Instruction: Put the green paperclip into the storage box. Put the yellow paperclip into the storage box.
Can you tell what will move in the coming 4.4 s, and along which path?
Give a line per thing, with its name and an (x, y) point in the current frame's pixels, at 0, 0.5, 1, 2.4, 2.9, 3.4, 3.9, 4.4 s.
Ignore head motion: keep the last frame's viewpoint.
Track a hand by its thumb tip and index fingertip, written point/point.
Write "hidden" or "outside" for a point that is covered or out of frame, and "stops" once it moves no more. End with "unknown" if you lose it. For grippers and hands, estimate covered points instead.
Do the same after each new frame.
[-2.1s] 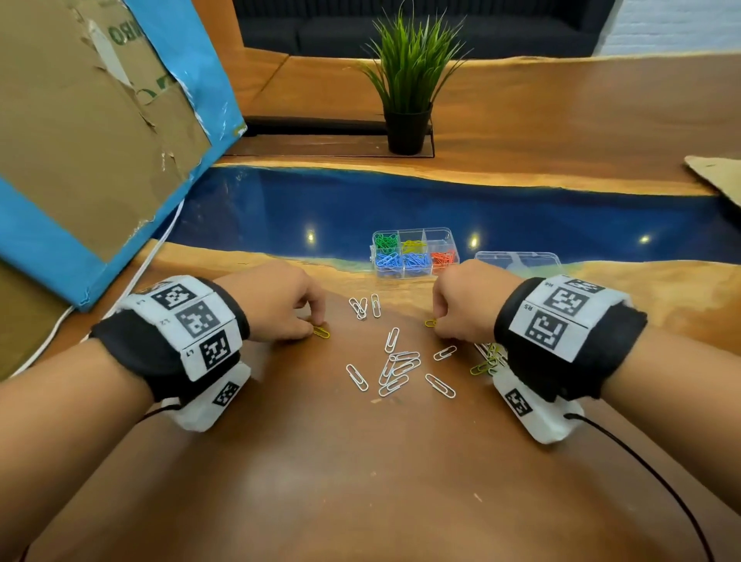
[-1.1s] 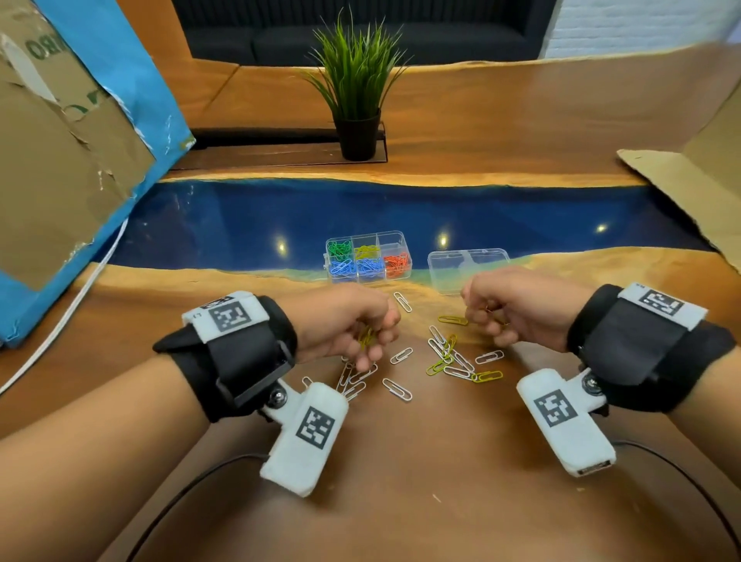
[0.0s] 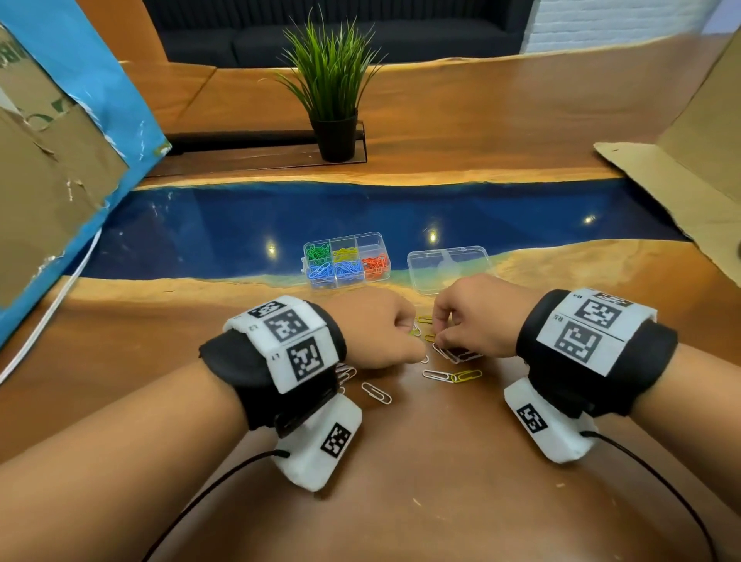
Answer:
yellow paperclips: hidden (371, 312) hidden (316, 235) (325, 230) (329, 235) (339, 250) hidden
yellow paperclips: hidden (476, 316) (462, 376) (386, 227) (358, 227) (345, 250) (339, 250) hidden
yellow paperclip: (425, 320) (425, 320) (441, 320) hidden hidden hidden hidden hidden
left hand: (419, 343)/(396, 337) (401, 315)/(389, 294) (441, 322)/(441, 310) (339, 214)/(342, 220) (344, 188)/(345, 210) (349, 183)/(359, 199) (329, 214)/(342, 214) (337, 244)/(343, 245)
right hand: (429, 333)/(434, 333) (463, 306)/(463, 306) (462, 375)/(467, 370) (368, 218)/(356, 228) (335, 201)/(341, 224) (339, 208)/(342, 222) (355, 224)/(340, 231) (363, 258)/(374, 253)

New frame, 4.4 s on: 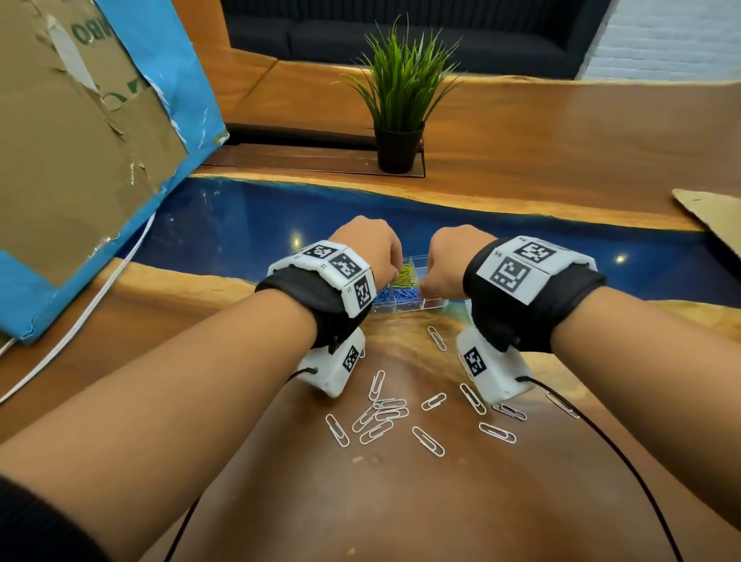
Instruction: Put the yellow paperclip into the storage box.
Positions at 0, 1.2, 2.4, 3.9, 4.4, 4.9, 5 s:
silver paperclips: hidden hidden hidden (355, 343) (341, 315) (353, 366) (353, 364)
left hand: (396, 266)/(402, 268) (405, 283)/(402, 277) (421, 255)/(416, 261) (345, 342)/(343, 346) (331, 329)/(350, 331) (357, 367)/(337, 358) (363, 368)/(341, 351)
right hand: (423, 286)/(437, 284) (429, 273)/(408, 267) (432, 277)/(416, 253) (393, 326)/(391, 347) (359, 327)/(360, 342) (356, 332)/(361, 333) (364, 340)/(376, 338)

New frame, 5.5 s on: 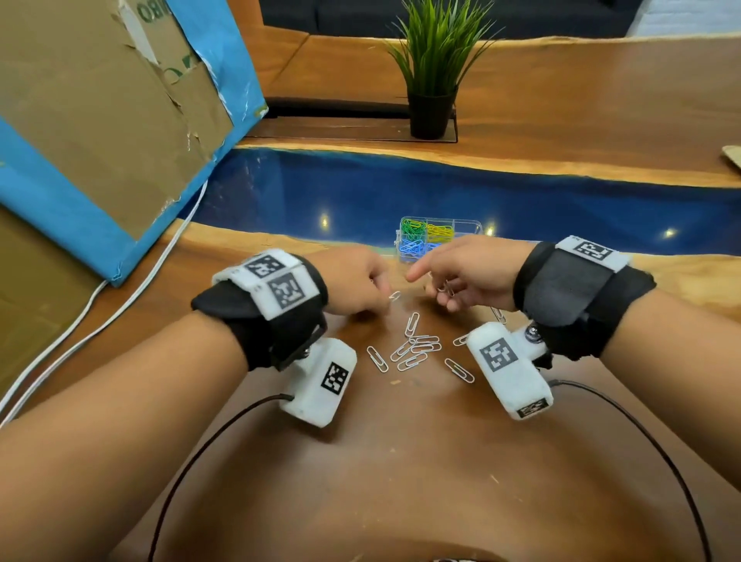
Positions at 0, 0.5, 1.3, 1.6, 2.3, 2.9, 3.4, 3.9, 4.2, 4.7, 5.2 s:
silver paperclips: (394, 297) hidden hidden hidden hidden (468, 237) hidden hidden hidden hidden hidden
silver paperclips: (446, 289) (409, 328) (515, 240) (500, 212) (492, 218) (468, 237) hidden hidden hidden hidden hidden
silver paperclips: (506, 290) (506, 290) (506, 290) (506, 290) (506, 290) (506, 290) (506, 290) (506, 290) (506, 290) (505, 305) (505, 320)
left hand: (392, 307)/(381, 301) (380, 315)/(380, 317) (406, 278)/(420, 279) (461, 205)/(461, 211) (476, 205)/(462, 202) (421, 201)/(423, 205) (424, 216)/(422, 220) (454, 205)/(460, 205) (450, 232)/(447, 237) (446, 342)/(433, 331) (437, 324)/(428, 326)
right hand: (430, 278)/(407, 280) (404, 314)/(394, 321) (501, 230)/(478, 227) (480, 201)/(468, 194) (477, 193)/(473, 195) (487, 197)/(469, 187) (477, 210)/(464, 209) (494, 212)/(478, 206) (516, 241)/(499, 248) (490, 303)/(478, 307) (497, 301)/(490, 310)

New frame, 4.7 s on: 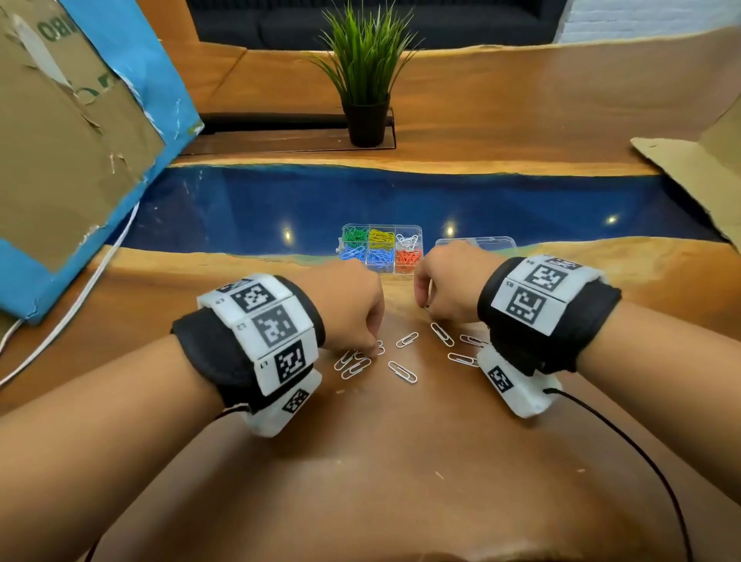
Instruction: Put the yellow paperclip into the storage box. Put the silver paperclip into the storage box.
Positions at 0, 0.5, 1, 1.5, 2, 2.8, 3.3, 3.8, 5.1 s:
silver paperclips: (345, 360) (345, 360) (345, 360) (337, 349) (328, 336) (354, 355) (376, 281) (396, 216) hidden
silver paperclips: (436, 315) (436, 322) (436, 328) (434, 320) (431, 311) (408, 309) (430, 245) (422, 217) hidden
left hand: (386, 344)/(375, 335) (376, 328)/(367, 330) (347, 319)/(339, 337) (346, 356)/(343, 359) (332, 322)/(350, 330) (346, 360)/(344, 361) (360, 275)/(367, 273) (389, 207)/(397, 216) (405, 217)/(433, 221)
right hand: (428, 302)/(417, 306) (433, 299)/(428, 308) (435, 326)/(442, 326) (412, 324)/(426, 325) (405, 302)/(404, 308) (390, 330)/(404, 324) (419, 238)/(402, 244) (404, 205)/(405, 203) (463, 233)/(448, 243)

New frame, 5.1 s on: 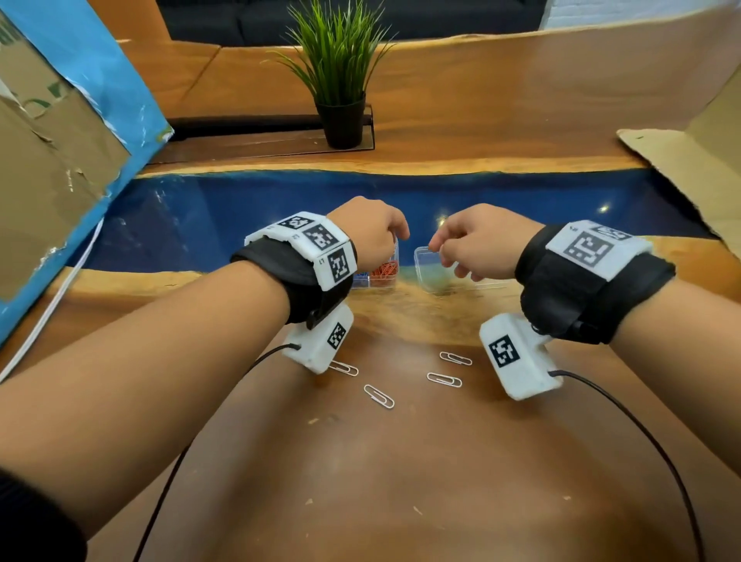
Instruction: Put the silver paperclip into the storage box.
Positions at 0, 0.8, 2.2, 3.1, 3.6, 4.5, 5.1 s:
silver paperclips: (344, 369) (344, 369) (388, 395) (349, 325) (329, 314) (365, 229) (374, 239)
silver paperclips: (455, 358) (455, 358) (484, 354) (432, 383) (419, 377) (411, 231) (408, 226)
left hand: (380, 228)/(411, 230) (381, 342)/(382, 339) (386, 392)/(381, 391) (361, 320)/(362, 308) (340, 303)/(358, 291) (388, 176)/(390, 202) (388, 158)/(381, 186)
right hand: (441, 244)/(426, 255) (451, 344)/(442, 340) (481, 359)/(500, 361) (433, 381)/(441, 387) (418, 379)/(425, 377) (387, 230)/(385, 233) (389, 222)/(387, 223)

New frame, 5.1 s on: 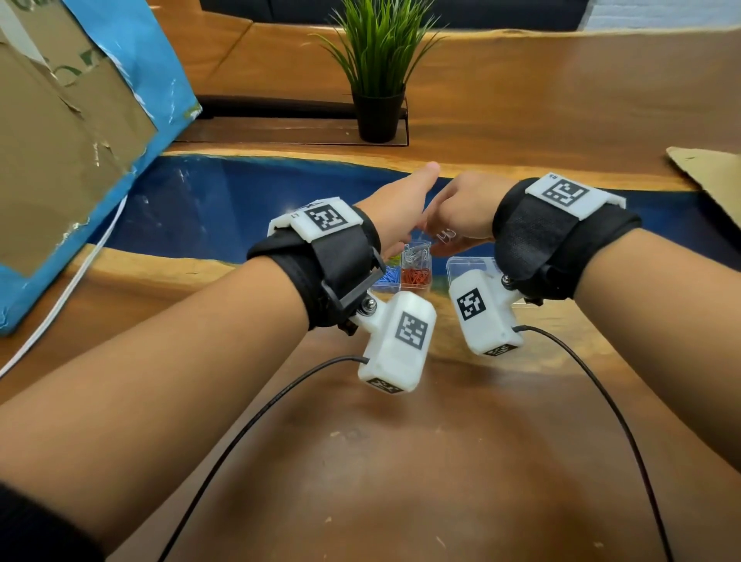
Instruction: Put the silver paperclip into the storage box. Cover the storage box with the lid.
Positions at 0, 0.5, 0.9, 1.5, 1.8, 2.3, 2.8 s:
clear plastic lid: (469, 268) (469, 268) (469, 268) (469, 268) (469, 268) (406, 250) (363, 264)
silver paperclips: (446, 235) (415, 255) hidden hidden hidden hidden hidden
left hand: (436, 164)/(420, 190) (398, 200)/(399, 212) (328, 247)/(352, 236) (360, 294)/(346, 216) (346, 306)/(336, 213) (346, 295)/(342, 239) (354, 291)/(346, 228)
right hand: (426, 229)/(422, 230) (432, 220)/(410, 222) (433, 246)/(404, 249) (450, 245)/(423, 229) (504, 330)/(479, 242) (428, 281)/(420, 222) (392, 282)/(385, 230)

